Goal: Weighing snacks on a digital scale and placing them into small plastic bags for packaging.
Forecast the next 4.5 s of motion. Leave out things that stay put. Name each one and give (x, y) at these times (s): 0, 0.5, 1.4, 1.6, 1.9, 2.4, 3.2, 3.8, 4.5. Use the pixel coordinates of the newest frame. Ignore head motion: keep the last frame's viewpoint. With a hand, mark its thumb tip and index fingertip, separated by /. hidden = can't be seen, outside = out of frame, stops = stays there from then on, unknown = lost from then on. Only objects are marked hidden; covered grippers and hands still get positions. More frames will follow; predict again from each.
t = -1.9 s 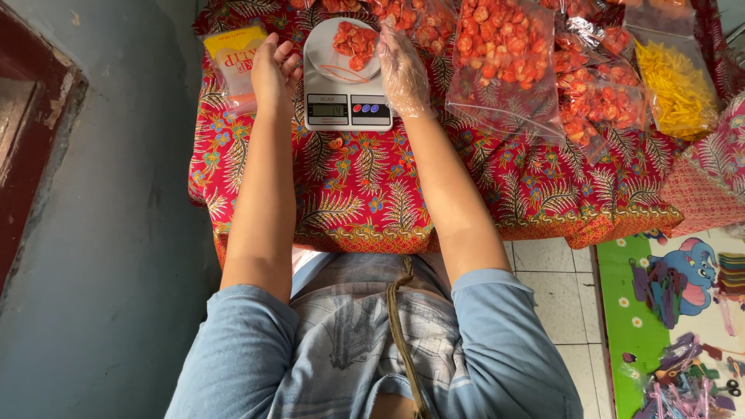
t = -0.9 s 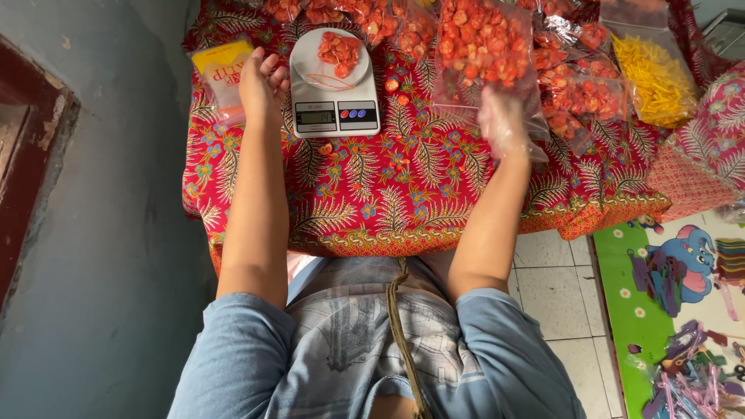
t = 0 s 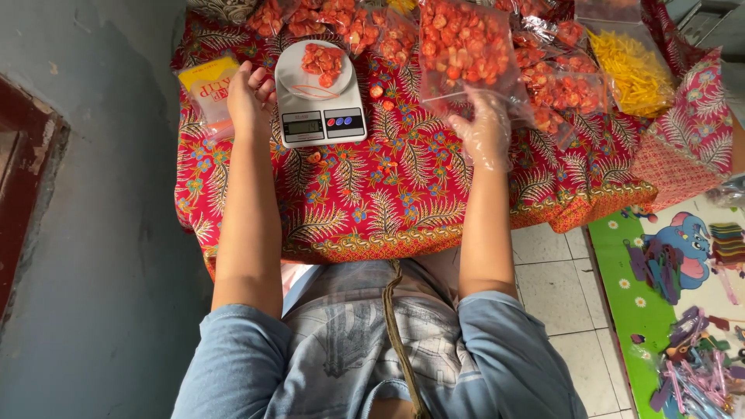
right hand: (452, 119)/(465, 87) (451, 91)/(457, 54) (445, 76)/(450, 57) (465, 72)/(464, 64) (457, 83)/(458, 74) (463, 76)/(463, 65) (437, 86)/(428, 85) (493, 85)/(492, 56) (471, 89)/(472, 68)

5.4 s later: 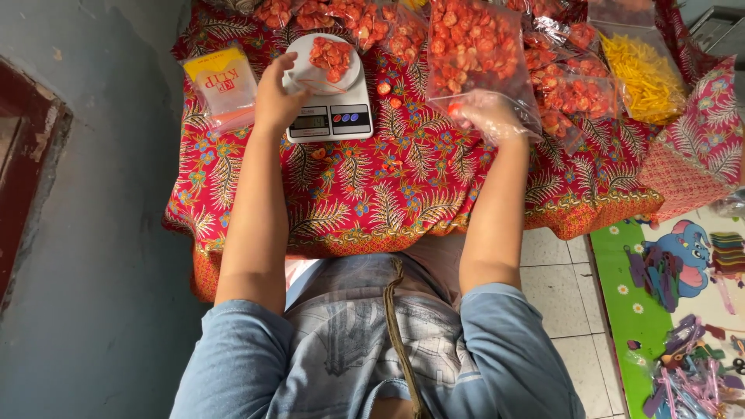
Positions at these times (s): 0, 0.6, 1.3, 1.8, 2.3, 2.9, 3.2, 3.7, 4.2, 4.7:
small clear zip bag of orange snacks: (328, 62) (329, 60) (328, 55) (325, 57) (323, 62) (325, 63) (325, 64) (324, 63) (323, 64) (346, 78)
pinch of orange snack pieces: (466, 122) (364, 99) hidden hidden hidden hidden hidden hidden hidden hidden
left hand: (308, 94)/(295, 56) (305, 86)/(301, 73) (304, 83)/(303, 77) (308, 84)/(304, 77) (298, 72)/(303, 69) (312, 81)/(313, 76) (311, 79)/(314, 72) (312, 79)/(316, 71) (284, 63)/(289, 53) (337, 110)/(319, 59)
right hand: (455, 113)/(457, 110) (367, 103)/(368, 95) (322, 79)/(323, 83) (321, 83)/(317, 80) (345, 65)/(342, 54) (339, 77)/(331, 66) (341, 74)/(335, 66) (341, 73)/(335, 69) (338, 90)/(334, 82) (365, 57)/(364, 50)

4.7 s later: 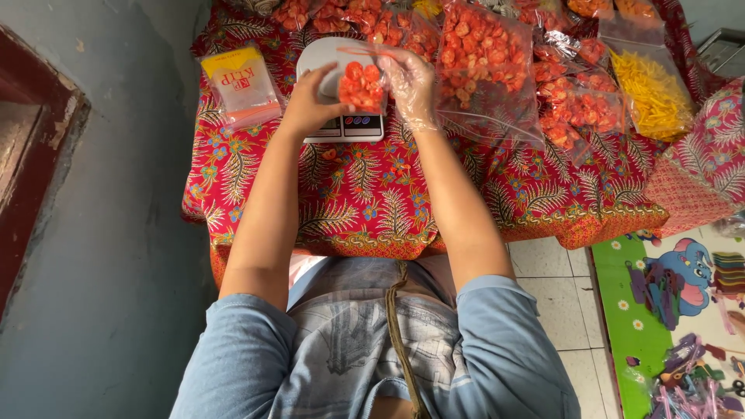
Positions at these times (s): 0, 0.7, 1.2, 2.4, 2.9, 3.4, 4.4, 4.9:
small clear zip bag of orange snacks: (362, 81) (396, 74) (391, 76) (363, 80) (361, 76) (362, 81) stops
left hand: (352, 112)/(336, 62) (345, 119)/(332, 73) (346, 122)/(341, 80) (355, 102)/(345, 92) stops
right hand: (383, 62)/(382, 55) (418, 53)/(418, 47) (419, 52)/(418, 49) (398, 63)/(399, 54) (399, 63)/(400, 54) (396, 67)/(403, 53) (395, 70)/(401, 64) (392, 72)/(397, 64)

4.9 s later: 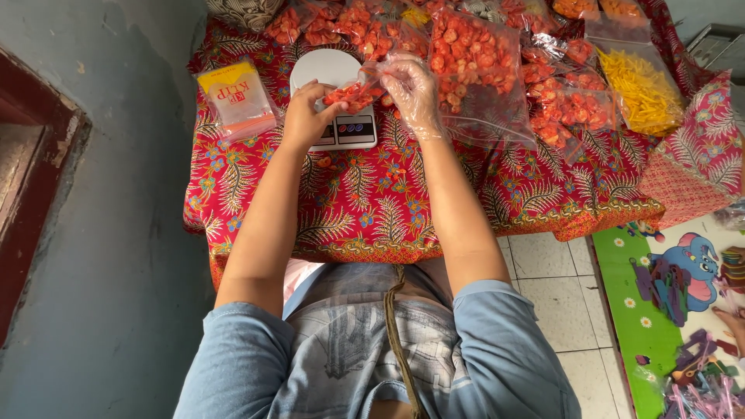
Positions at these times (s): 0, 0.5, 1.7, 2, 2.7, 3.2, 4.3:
small clear zip bag of orange snacks: (355, 93) (355, 93) (357, 97) (358, 98) (359, 98) (359, 100) (331, 77)
left hand: (346, 108)/(337, 100) (345, 107)/(337, 101) (346, 109)/(338, 102) (347, 109)/(339, 100) (348, 110)/(339, 102) (347, 109)/(340, 105) (332, 91)/(337, 85)
right hand: (382, 80)/(387, 72) (382, 82)/(385, 70) (380, 81)/(381, 73) (379, 84)/(380, 74) (380, 84)/(382, 76) (381, 81)/(382, 74) (359, 97)/(358, 90)

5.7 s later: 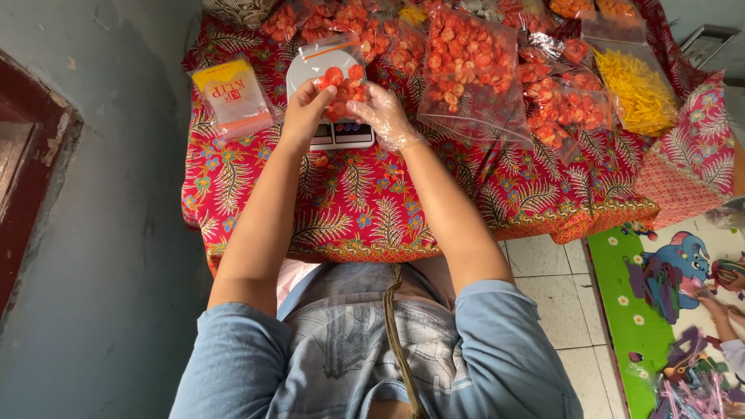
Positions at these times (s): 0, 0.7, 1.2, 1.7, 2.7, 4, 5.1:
small clear zip bag of orange snacks: (338, 83) (336, 81) (378, 51) (341, 80) (243, 24) (254, 31) (254, 31)
left hand: (329, 89)/(334, 87) (327, 88)/(327, 77) (306, 79)/(302, 68) (327, 95)/(317, 81) (235, 15)/(208, 9) (264, 139)/(260, 121) (265, 120)/(260, 120)
right hand: (351, 105)/(349, 96) (351, 106)/(349, 95) (389, 69)/(383, 67) (365, 88)/(362, 76) (387, 75)/(386, 64) (414, 64)/(376, 68) (405, 67)/(370, 74)

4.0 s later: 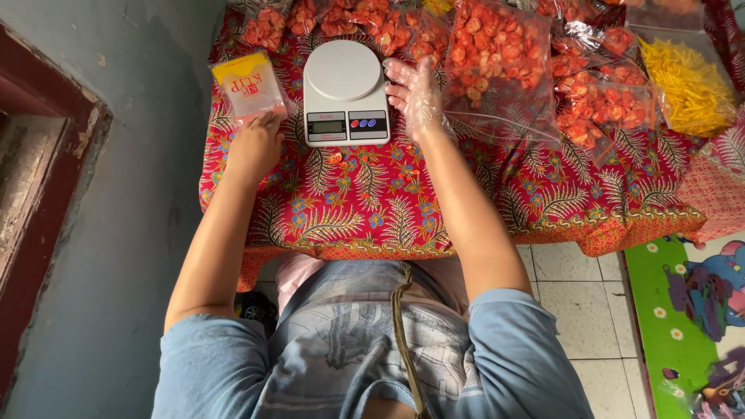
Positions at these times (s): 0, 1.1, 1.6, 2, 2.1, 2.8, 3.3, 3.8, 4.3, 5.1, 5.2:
left hand: (278, 134)/(275, 116) (281, 115)/(275, 115) (268, 110)/(263, 110) (272, 118)/(266, 105) (274, 118)/(270, 105) (273, 111)/(271, 104) (271, 102)/(267, 98) (274, 107)/(272, 106) (267, 102)/(277, 88) (269, 115)/(270, 99) (269, 114)/(271, 98)
right hand: (430, 57)/(391, 62) (421, 61)/(385, 68) (416, 61)/(382, 71) (393, 70)/(380, 75) (390, 72)/(378, 76) (382, 78)/(372, 81) (376, 83)/(366, 87) (364, 93)/(359, 93) (361, 98)/(356, 97) (270, 154)/(271, 129) (270, 150)/(267, 128)

